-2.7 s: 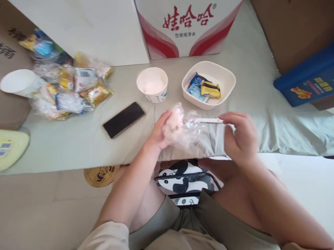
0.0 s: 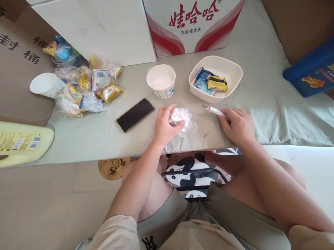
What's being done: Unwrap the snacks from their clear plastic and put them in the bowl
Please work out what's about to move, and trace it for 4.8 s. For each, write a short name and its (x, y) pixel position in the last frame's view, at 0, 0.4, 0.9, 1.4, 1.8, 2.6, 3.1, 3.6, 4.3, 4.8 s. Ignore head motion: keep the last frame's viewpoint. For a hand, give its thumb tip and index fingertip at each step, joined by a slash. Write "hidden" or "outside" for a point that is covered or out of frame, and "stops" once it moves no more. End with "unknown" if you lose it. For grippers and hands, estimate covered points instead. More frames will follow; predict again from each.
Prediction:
white utility knife: (217, 112) (198, 123) (222, 113) (225, 119) stops
orange cracker packet: (179, 118) (186, 118) (178, 112) (200, 124) (196, 126) (192, 126) (204, 131) (180, 116) (141, 91) (160, 82)
clear plastic wrap: (182, 121) (189, 118) (180, 113) (194, 123) (189, 127) (185, 134) (187, 140) (173, 130) (161, 135) (170, 132)
left hand: (182, 121)/(176, 106) (190, 125)/(180, 101) (178, 115)/(173, 105) (175, 110)/(170, 111) (171, 116)/(173, 120) (170, 134)/(168, 136) (189, 120)/(192, 121) (160, 112)/(160, 114) (156, 113)/(157, 116) (164, 114)/(164, 117)
right hand: (221, 116)/(217, 113) (206, 127)/(200, 127) (223, 117)/(220, 111) (216, 125)/(219, 127) (211, 127)/(211, 115) (205, 133)/(200, 130) (201, 135)/(196, 121) unknown

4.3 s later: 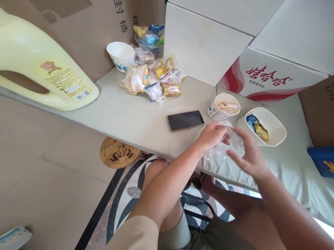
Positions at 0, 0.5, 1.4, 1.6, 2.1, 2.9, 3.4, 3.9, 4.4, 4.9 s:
orange cracker packet: (228, 106) (228, 105) (268, 133) stops
clear plastic wrap: (222, 149) (226, 150) (237, 145) (237, 145) (236, 151) (239, 157) (246, 177) (232, 200) (241, 163) (233, 182)
left hand: (228, 129)/(229, 132) (228, 132)/(228, 135) (243, 129)/(244, 134) (234, 126)/(242, 129) (224, 123)/(218, 128) (226, 148)/(225, 135) (233, 143)/(225, 145) (247, 154)/(236, 158) (253, 170)/(246, 162) (234, 150)/(227, 168)
right hand: (228, 144)/(231, 126) (242, 115)/(238, 107) (273, 147)/(272, 138) (261, 154)/(262, 136) (277, 152)/(271, 154) (271, 175)/(272, 168) (268, 209)/(261, 210) (231, 195)/(228, 190) (247, 167)/(249, 168) (251, 173)/(246, 180)

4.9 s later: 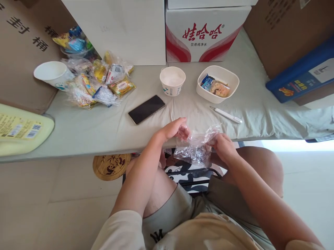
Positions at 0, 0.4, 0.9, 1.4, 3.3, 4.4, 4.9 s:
clear plastic wrap: (198, 146) (202, 137) (198, 134) (200, 138) hidden hidden hidden
white paper cup with blue print: (172, 81) (172, 81) (172, 81) (172, 81) (172, 81) (180, 66) (263, 54)
left hand: (189, 118)/(189, 137) (191, 128)/(188, 117) (189, 123)/(193, 123) (190, 133)/(190, 136) (182, 119)/(184, 123) (175, 72)/(171, 73) (253, 56)/(247, 53)
right hand: (211, 131)/(211, 139) (216, 129)/(220, 119) (204, 133)/(206, 134) (212, 136)/(216, 131) unknown

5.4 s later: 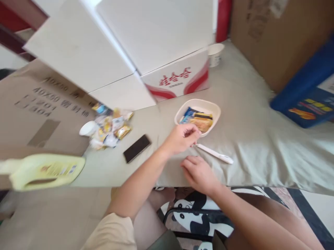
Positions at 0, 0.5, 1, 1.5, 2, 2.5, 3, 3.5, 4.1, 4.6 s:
white utility knife: (214, 153) (214, 153) hidden hidden hidden hidden hidden (203, 149) (189, 155) (199, 148)
white paper cup with teal leaf print: (89, 129) (89, 129) (89, 129) (101, 114) (162, 116) stops
yellow snack packet: (123, 132) (123, 132) (123, 132) (123, 132) (123, 132) (118, 138) (148, 153) (169, 153) (170, 149) (161, 147)
clear plastic wrap: (123, 132) (123, 132) (123, 132) (123, 132) (123, 132) (118, 138) (150, 151) (171, 152) (173, 150) (163, 147)
left hand: (203, 134)/(198, 139) (159, 166)/(156, 172) (142, 167)/(147, 168) (138, 164)/(140, 170) (166, 176)/(167, 178) unknown
right hand: (186, 169)/(181, 170) (174, 166)/(176, 165) (88, 142)/(89, 143) (92, 129)/(97, 131) (127, 144)/(126, 138) (117, 141)/(120, 135) (160, 160)/(147, 155) (205, 151)/(204, 145) (186, 159)/(188, 162) (196, 153)/(196, 148)

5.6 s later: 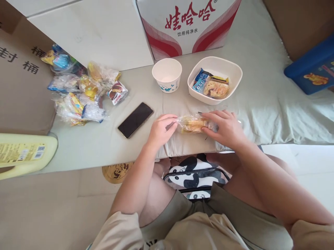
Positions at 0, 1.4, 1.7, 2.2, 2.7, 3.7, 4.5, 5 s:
yellow snack packet: (194, 125) (196, 129) (205, 112) (209, 66) stops
clear plastic wrap: (191, 125) (193, 147) (188, 134) (190, 174) (185, 133) (183, 131) (183, 129) (187, 127)
left hand: (178, 124)/(180, 123) (182, 125)/(182, 133) (159, 114)/(159, 124) (167, 144)/(161, 151) (161, 127)/(153, 109) (140, 116)/(143, 116) (155, 122)/(153, 112) (143, 115)/(144, 120)
right hand: (203, 126)/(201, 116) (191, 138)/(190, 122) (211, 109)/(200, 111) (189, 141)/(189, 107) (209, 111)/(209, 112) (216, 115)/(212, 104) (216, 116)/(216, 117) (225, 118)/(227, 123)

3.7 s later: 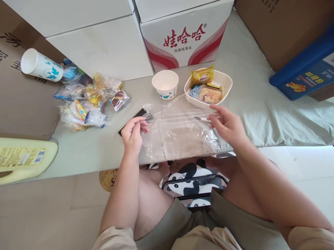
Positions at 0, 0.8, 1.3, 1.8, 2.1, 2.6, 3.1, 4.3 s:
clear plastic wrap: (180, 132) (180, 131) (183, 128) (209, 185) (198, 162) (188, 125) (185, 146) (186, 130)
left hand: (141, 120)/(143, 120) (155, 126)/(153, 117) (143, 119)/(144, 124) (176, 130)/(176, 136) (155, 111)/(180, 119) (174, 133)/(176, 131) (167, 126)/(176, 131) (175, 127)/(173, 118)
right hand: (210, 119)/(207, 109) (210, 120)/(211, 120) (217, 120)/(220, 125) (195, 139)/(187, 133) (186, 140)/(190, 145) (198, 133)/(202, 137) (189, 139)/(189, 128) (190, 131)/(194, 122)

